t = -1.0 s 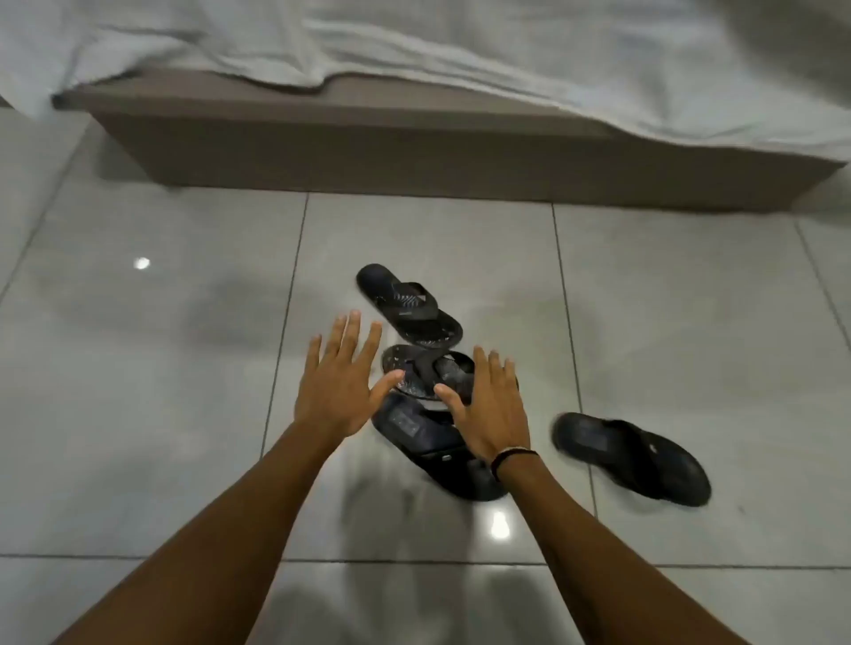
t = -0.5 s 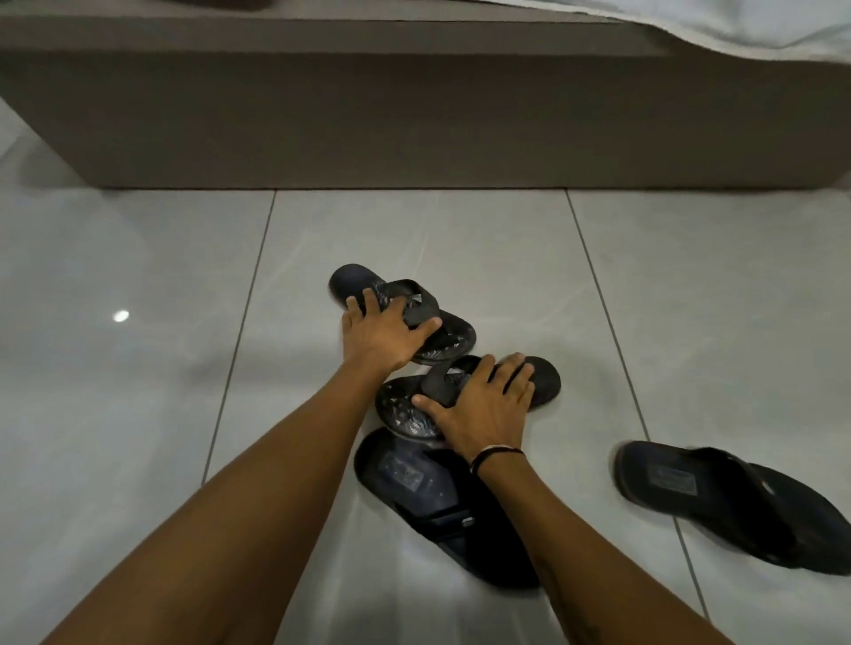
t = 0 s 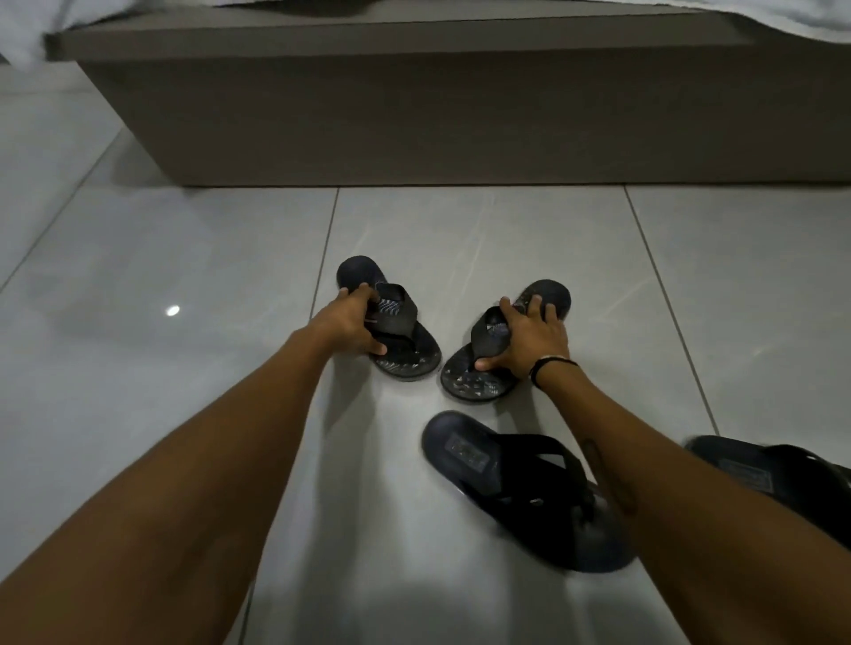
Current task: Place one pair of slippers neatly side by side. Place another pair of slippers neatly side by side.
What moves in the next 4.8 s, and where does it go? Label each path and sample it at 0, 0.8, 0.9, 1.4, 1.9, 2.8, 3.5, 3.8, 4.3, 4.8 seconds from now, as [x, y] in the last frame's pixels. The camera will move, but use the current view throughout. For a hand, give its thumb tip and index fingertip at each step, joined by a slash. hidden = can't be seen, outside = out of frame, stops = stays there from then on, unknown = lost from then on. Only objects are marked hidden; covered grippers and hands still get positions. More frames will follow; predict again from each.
patterned dark flip-flop: [388, 317] [345, 379] [346, 381] [342, 379] [342, 379] [342, 379] [342, 379] [342, 379] [342, 379] [350, 381]
patterned dark flip-flop: [503, 342] [408, 380] [409, 383] [409, 372] [409, 372] [409, 372] [409, 372] [409, 372] [409, 372] [413, 382]
black slipper with heel label: [525, 492] [525, 492] [525, 492] [525, 492] [540, 513] [554, 389] [556, 387] [555, 385] [559, 383] [562, 376]
black slipper with heel label: [791, 489] [791, 489] [791, 489] [791, 489] [791, 489] [663, 424] [645, 397] [634, 383] [639, 390] [626, 380]
left hand: [384, 354]/[370, 297] [325, 418]/[346, 332] [326, 420]/[345, 333] [369, 383]/[381, 301] [570, 550]/[553, 465] [560, 414]/[598, 354] [560, 433]/[556, 332] [559, 430]/[559, 331] [546, 418]/[553, 315] [357, 425]/[355, 319]
right hand: [471, 365]/[505, 297] [405, 426]/[394, 328] [407, 428]/[393, 329] [467, 363]/[497, 304] [681, 422]/[704, 389] [663, 383]/[670, 358] [626, 426]/[626, 352] [611, 411]/[616, 342] [610, 383]/[620, 315] [406, 435]/[408, 330]

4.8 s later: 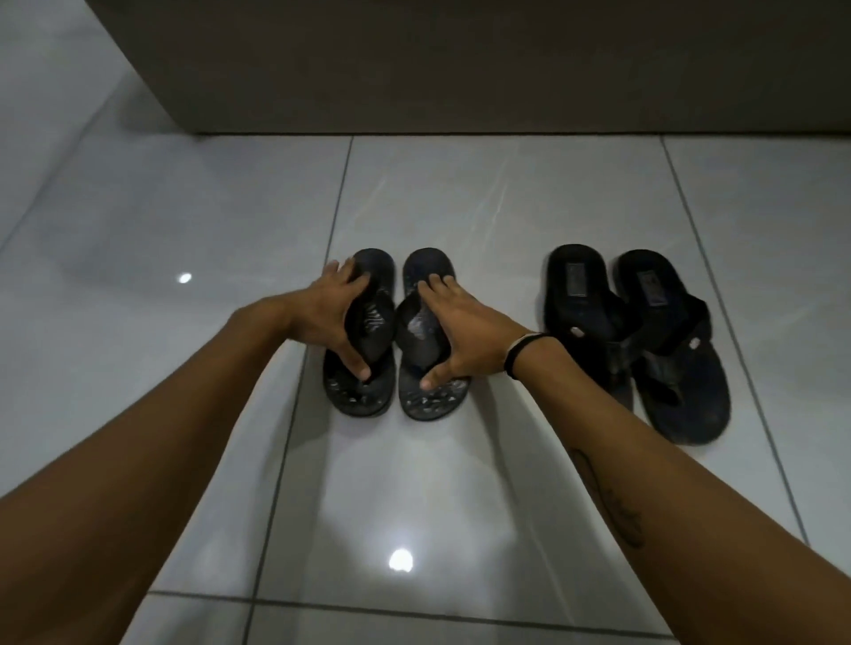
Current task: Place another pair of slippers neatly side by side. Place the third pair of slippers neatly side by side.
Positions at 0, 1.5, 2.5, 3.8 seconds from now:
patterned dark flip-flop: [364, 332] [192, 359] hidden hidden
patterned dark flip-flop: [429, 334] [241, 364] [272, 362] hidden
black slipper with heel label: [586, 327] [586, 327] [578, 336] [794, 370]
black slipper with heel label: [672, 346] [672, 346] [659, 346] outside
left hand: [372, 373]/[370, 267] [170, 422]/[196, 304] [602, 401]/[606, 291] [843, 442]/[822, 325]
right hand: [423, 384]/[425, 279] [211, 426]/[244, 312] [670, 402]/[672, 304] outside

